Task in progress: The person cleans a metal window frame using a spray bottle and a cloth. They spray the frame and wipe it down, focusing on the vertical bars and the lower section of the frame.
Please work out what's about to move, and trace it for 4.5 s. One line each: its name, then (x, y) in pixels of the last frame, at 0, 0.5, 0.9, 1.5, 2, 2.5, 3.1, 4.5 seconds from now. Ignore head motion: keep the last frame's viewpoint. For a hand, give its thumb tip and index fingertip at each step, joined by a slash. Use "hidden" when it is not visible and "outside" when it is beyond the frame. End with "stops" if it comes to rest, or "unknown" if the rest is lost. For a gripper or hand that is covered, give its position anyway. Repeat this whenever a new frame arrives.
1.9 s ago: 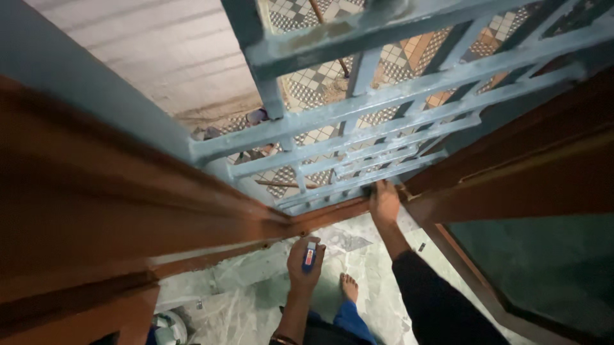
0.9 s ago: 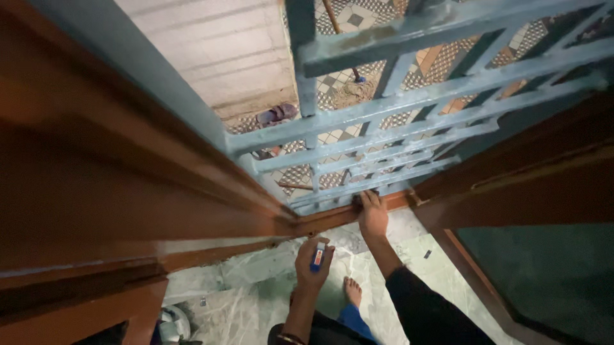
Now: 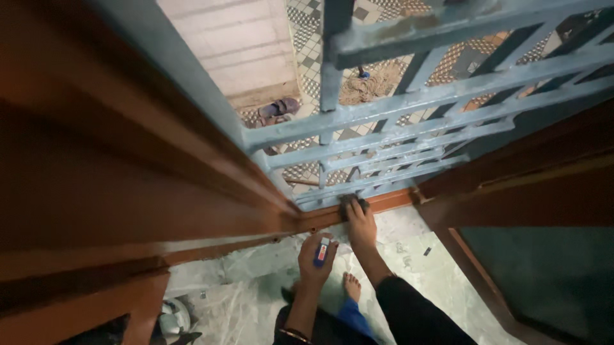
spray bottle with blue nozzle: (321, 252) (321, 252) (319, 252) (280, 258) (277, 257) (277, 253) (278, 255) (284, 255)
dark grey cloth: (353, 204) (356, 204) (357, 202) (329, 210) (328, 210) (325, 216) (308, 214) (344, 211)
left hand: (336, 243)/(328, 236) (335, 243)/(328, 237) (333, 244)/(326, 238) (292, 247)/(283, 238) (287, 246)/(280, 236) (288, 242)/(280, 232) (289, 241)/(283, 234) (295, 244)/(285, 235)
right hand: (353, 219)/(349, 203) (358, 215)/(350, 200) (354, 213)/(351, 199) (329, 216)/(324, 203) (330, 223)/(322, 208) (320, 227)/(312, 214) (312, 225)/(305, 213) (342, 222)/(338, 209)

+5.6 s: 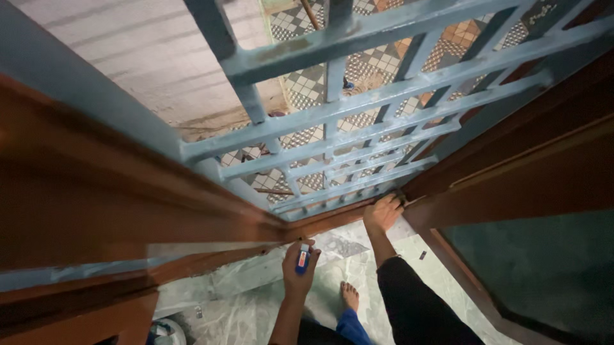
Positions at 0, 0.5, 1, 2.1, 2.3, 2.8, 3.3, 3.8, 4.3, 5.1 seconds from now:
spray bottle with blue nozzle: (302, 260) (303, 260) (306, 259) (270, 269) (273, 269) (273, 266) (275, 269) (256, 273) (243, 277) (230, 289)
dark grey cloth: (393, 199) (373, 202) (377, 205) (292, 228) (295, 231) (294, 229) (295, 229) (293, 221) (280, 206) (291, 221)
left hand: (317, 251)/(312, 244) (317, 251)/(312, 245) (321, 250)/(316, 245) (282, 259)/(271, 248) (284, 259)/(275, 248) (283, 256)/(277, 246) (285, 259)/(277, 249) (268, 262)/(259, 254) (261, 261)/(250, 255) (254, 276)/(244, 263)
right hand: (375, 203)/(395, 192) (365, 210)/(383, 193) (370, 215)/(376, 198) (294, 234)/(295, 221) (295, 234)/(294, 222) (291, 237)/(291, 226) (293, 237)/(294, 231) (290, 234)/(289, 227) (284, 226)/(296, 203) (295, 233)/(301, 213)

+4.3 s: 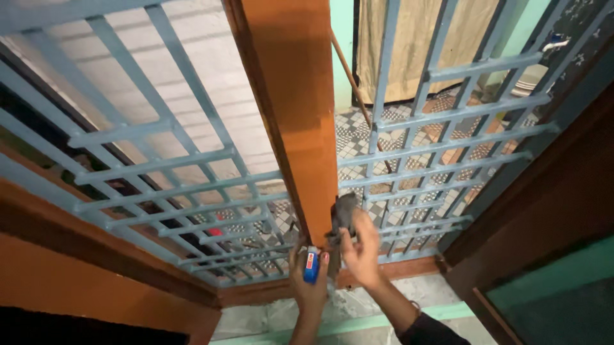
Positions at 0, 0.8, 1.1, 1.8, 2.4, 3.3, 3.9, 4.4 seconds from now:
spray bottle with blue nozzle: (311, 265) (315, 252) (322, 254) (326, 258) (328, 268) (328, 279) (327, 283) (323, 286)
dark grey cloth: (343, 216) (349, 230) (346, 216) (347, 231) (344, 230) (344, 251) (344, 254) (344, 256)
left hand: (325, 254)/(317, 251) (332, 244)/(324, 238) (339, 246)/(329, 239) (341, 251)/(331, 243) (343, 260)/(333, 252) (340, 272)/(336, 268) (339, 274)/(334, 267) (335, 278)/(321, 258)
right hand: (345, 231)/(356, 214) (351, 238)/(357, 225) (348, 232)/(352, 221) (345, 241)/(341, 233) (344, 234)/(338, 223) (344, 256)/(340, 249) (341, 266)/(339, 257) (344, 256)/(338, 256)

